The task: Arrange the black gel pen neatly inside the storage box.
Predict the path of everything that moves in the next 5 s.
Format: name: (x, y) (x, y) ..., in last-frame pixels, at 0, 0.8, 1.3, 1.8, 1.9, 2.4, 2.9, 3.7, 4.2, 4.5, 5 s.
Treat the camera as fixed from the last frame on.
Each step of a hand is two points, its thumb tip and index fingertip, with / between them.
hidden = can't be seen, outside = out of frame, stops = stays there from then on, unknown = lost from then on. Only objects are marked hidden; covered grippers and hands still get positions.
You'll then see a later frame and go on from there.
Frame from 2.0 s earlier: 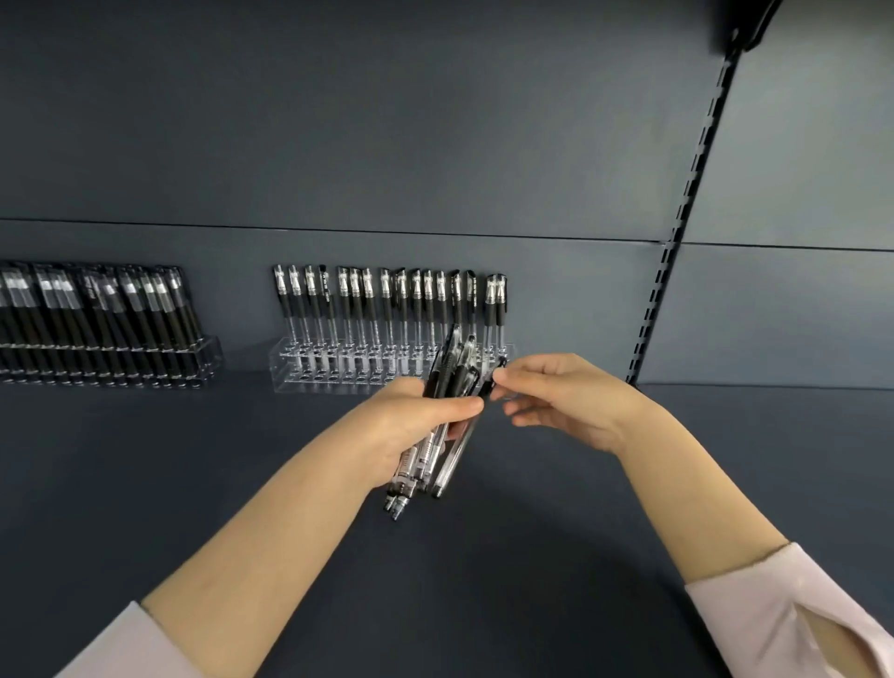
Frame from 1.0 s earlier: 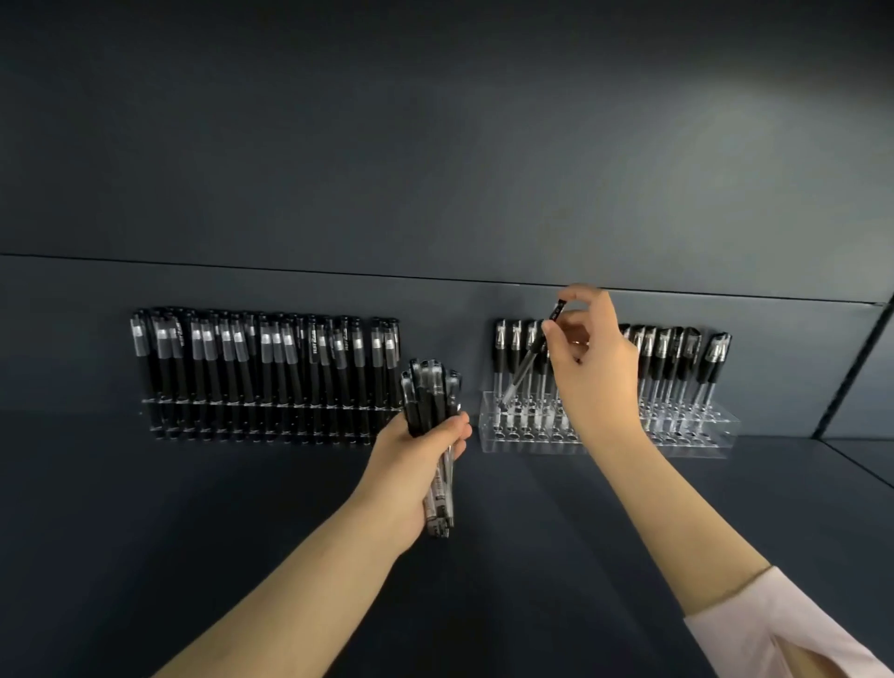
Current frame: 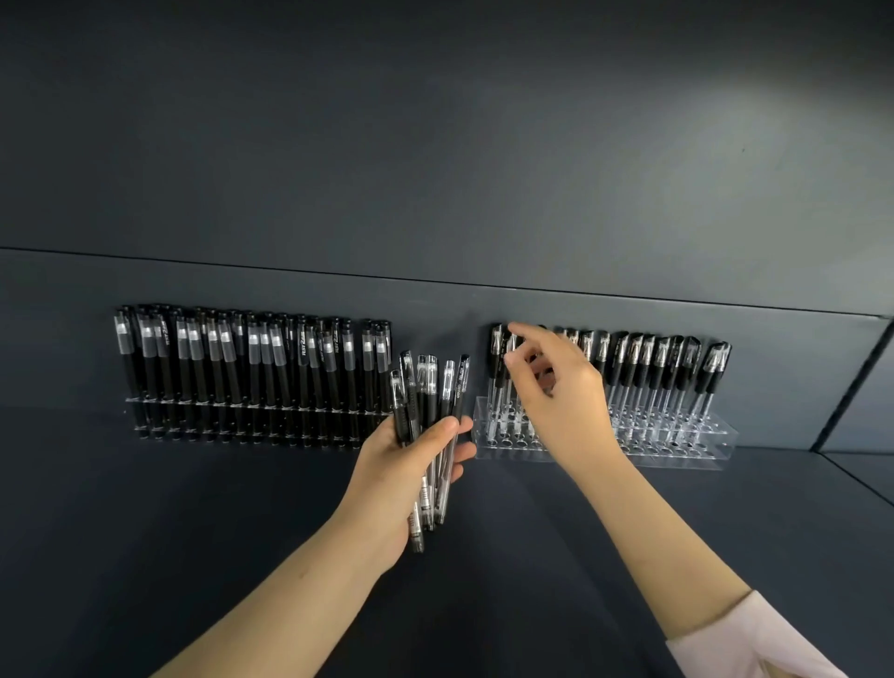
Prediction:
black gel pen: (453, 436) (573, 355) (541, 364) (517, 382) stops
black gel pen: hidden hidden hidden (452, 441) (455, 438) (467, 430) (576, 359) (531, 378) (530, 382) (529, 385) (528, 389)
black gel pen: hidden hidden hidden hidden hidden hidden hidden (458, 425) (476, 427) (485, 424) (577, 360)
left hand: (455, 421)/(457, 410) (444, 417)/(446, 423) (461, 421)/(463, 420) (461, 430)/(465, 426) (460, 425)/(463, 423) (469, 423)/(476, 424) (459, 430)/(466, 421) (458, 428)/(465, 417) (469, 431)/(477, 428) (474, 432)/(482, 426) (455, 431)/(464, 426)
right hand: (508, 359)/(499, 335) (599, 325)/(623, 310) (559, 333)/(571, 316) (519, 354)/(520, 325) (515, 358)/(515, 329) (490, 379)/(490, 367) (603, 319)/(622, 308) (545, 349)/(542, 319) (514, 362)/(507, 345) (508, 371)/(518, 344) (597, 330)/(608, 310)

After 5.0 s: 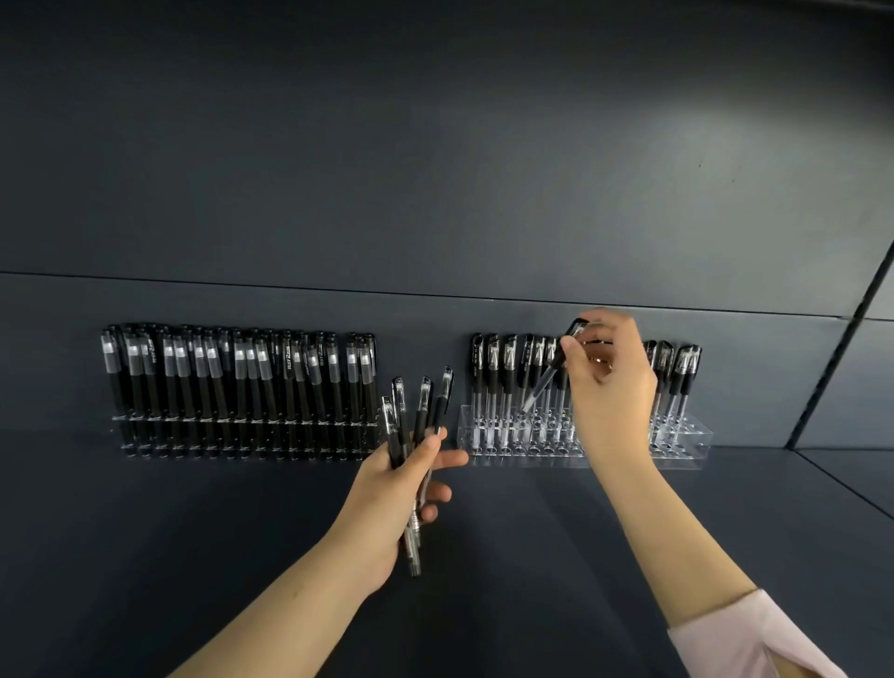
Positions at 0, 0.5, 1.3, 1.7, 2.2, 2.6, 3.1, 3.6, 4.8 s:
bunch of black gel pens: (412, 467) (412, 464) (426, 467) (423, 475) (421, 477) (419, 474) (425, 474) (424, 485) (434, 460)
black gel pen: (553, 366) (530, 390) (525, 393) stops
black gel pen: hidden (442, 428) (462, 426) (565, 356) (548, 387) (537, 395) stops
black gel pen: hidden hidden hidden hidden hidden (446, 444) (459, 444) (584, 365) (554, 393)
left hand: (438, 439)/(447, 433) (439, 434)/(450, 431) (456, 432)/(473, 433) (450, 440)/(466, 443) (427, 430)/(445, 454) (441, 438)/(454, 446) (453, 433)/(462, 439) (440, 437)/(452, 460) (449, 435)/(461, 437)
right hand: (570, 337)/(579, 317) (542, 356)/(542, 326) (490, 374)/(485, 352) (594, 325)/(612, 307) (561, 354)/(560, 332) (548, 363)/(546, 333) (490, 383)/(487, 372) (619, 336)/(618, 316) (565, 355)/(566, 331)

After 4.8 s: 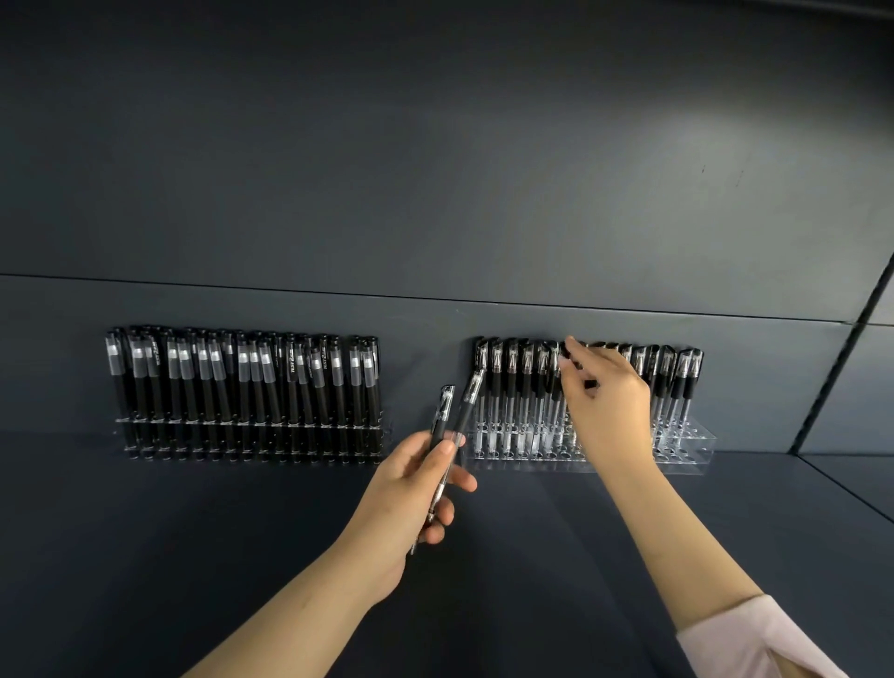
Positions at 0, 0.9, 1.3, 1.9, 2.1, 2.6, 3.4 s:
black gel pen: (454, 442) (625, 365) (593, 382) (571, 400) stops
black gel pen: (430, 467) (427, 472) (426, 475) (436, 470) (448, 454) (608, 366) (593, 392)
left hand: (452, 439)/(464, 441) (435, 437)/(463, 457) (433, 442)/(449, 466) (436, 452)/(454, 459) (447, 435)/(466, 450) (484, 434)/(470, 409) (482, 417)/(473, 406)
right hand: (568, 359)/(569, 335) (667, 345)/(689, 326) (617, 355)/(619, 329) (578, 360)/(581, 325) (511, 380)/(497, 370) (642, 336)/(654, 323) (604, 361)/(601, 336)

